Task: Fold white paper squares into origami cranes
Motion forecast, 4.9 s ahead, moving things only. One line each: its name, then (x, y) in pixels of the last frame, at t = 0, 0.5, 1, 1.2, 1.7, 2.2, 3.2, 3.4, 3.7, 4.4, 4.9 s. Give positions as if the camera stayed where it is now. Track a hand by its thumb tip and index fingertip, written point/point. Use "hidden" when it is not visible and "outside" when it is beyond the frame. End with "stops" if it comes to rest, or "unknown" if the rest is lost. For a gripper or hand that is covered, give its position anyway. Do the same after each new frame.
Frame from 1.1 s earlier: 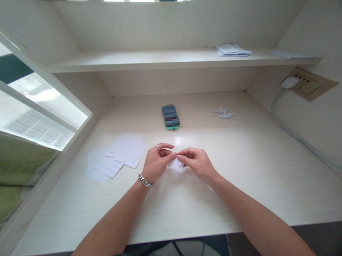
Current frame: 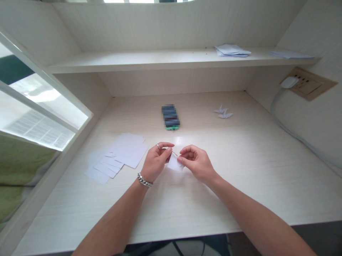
left hand: (174, 149)/(174, 147) (179, 155)/(172, 150) (177, 154)/(171, 148) (178, 155)/(171, 148) (178, 153)/(172, 146) (176, 151)/(168, 145) (174, 149)/(167, 144) (177, 151)/(170, 146) (178, 151)/(176, 153) (175, 148)/(172, 150) (177, 148)/(174, 150)
right hand: (177, 159)/(181, 155) (177, 158)/(180, 158) (177, 158)/(178, 160) (176, 158)/(178, 163) (176, 156)/(181, 162) (176, 157)/(180, 162) (177, 158)/(179, 162) (177, 156)/(178, 161) (178, 156)/(180, 162) (182, 161)/(182, 163) (179, 155)/(179, 158)

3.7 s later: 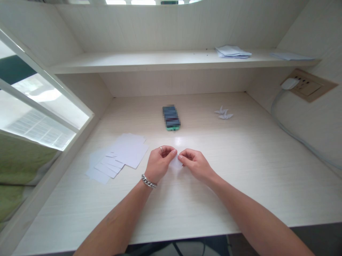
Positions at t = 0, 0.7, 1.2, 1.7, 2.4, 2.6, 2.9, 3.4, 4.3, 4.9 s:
folded white paper square: (175, 161) (175, 157) (177, 157) (181, 165) (180, 157) (177, 157) (176, 159) (178, 157) (180, 153) (180, 159)
left hand: (179, 152)/(177, 153) (176, 149)/(173, 151) (178, 149)/(175, 151) (180, 160)/(180, 163) (180, 154)/(178, 156) (177, 149)/(175, 154) (180, 151)/(177, 156) (182, 158)/(181, 157) (183, 157)/(180, 153) (182, 157)/(180, 156)
right hand: (179, 157)/(180, 162) (183, 162)/(182, 163) (180, 156)/(180, 159) (184, 158)/(183, 161) (184, 151)/(183, 155) (180, 156)/(181, 162) (179, 160)/(182, 166) (182, 154)/(182, 156) (183, 152)/(184, 153) (183, 156)/(182, 155)

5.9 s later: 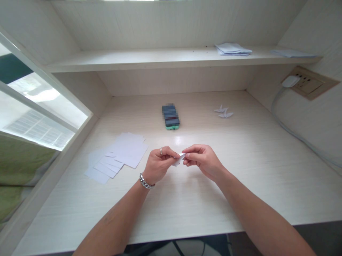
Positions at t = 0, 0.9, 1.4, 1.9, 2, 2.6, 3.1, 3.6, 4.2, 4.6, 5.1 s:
left hand: (180, 158)/(179, 159) (180, 159)/(182, 156) (179, 155)/(178, 150) (183, 159)/(178, 149) (183, 160)/(178, 150) (182, 157)/(177, 150) (180, 156)/(174, 149) (179, 154)/(174, 149) (181, 156)/(177, 150) stops
right hand: (184, 156)/(182, 153) (182, 157)/(181, 159) (182, 156)/(180, 156) (182, 151)/(181, 152) (182, 152)/(181, 153) (180, 153)/(181, 154) (181, 154)/(183, 160) (181, 153)/(183, 163) (180, 154)/(181, 162) (181, 155)/(182, 162) (181, 156)/(185, 162)

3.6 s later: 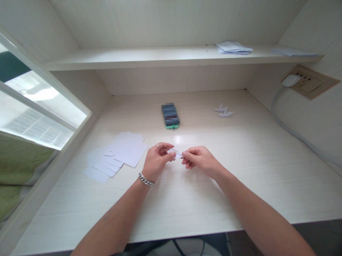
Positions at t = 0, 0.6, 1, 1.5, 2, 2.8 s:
folded white paper square: (177, 153) (178, 154) (178, 154) (180, 159) (180, 160) (176, 151)
left hand: (179, 153)/(173, 148) (181, 155)/(177, 150) (180, 155)/(177, 148) (182, 158)/(177, 149) (184, 160)/(179, 151) (177, 150)/(170, 143)

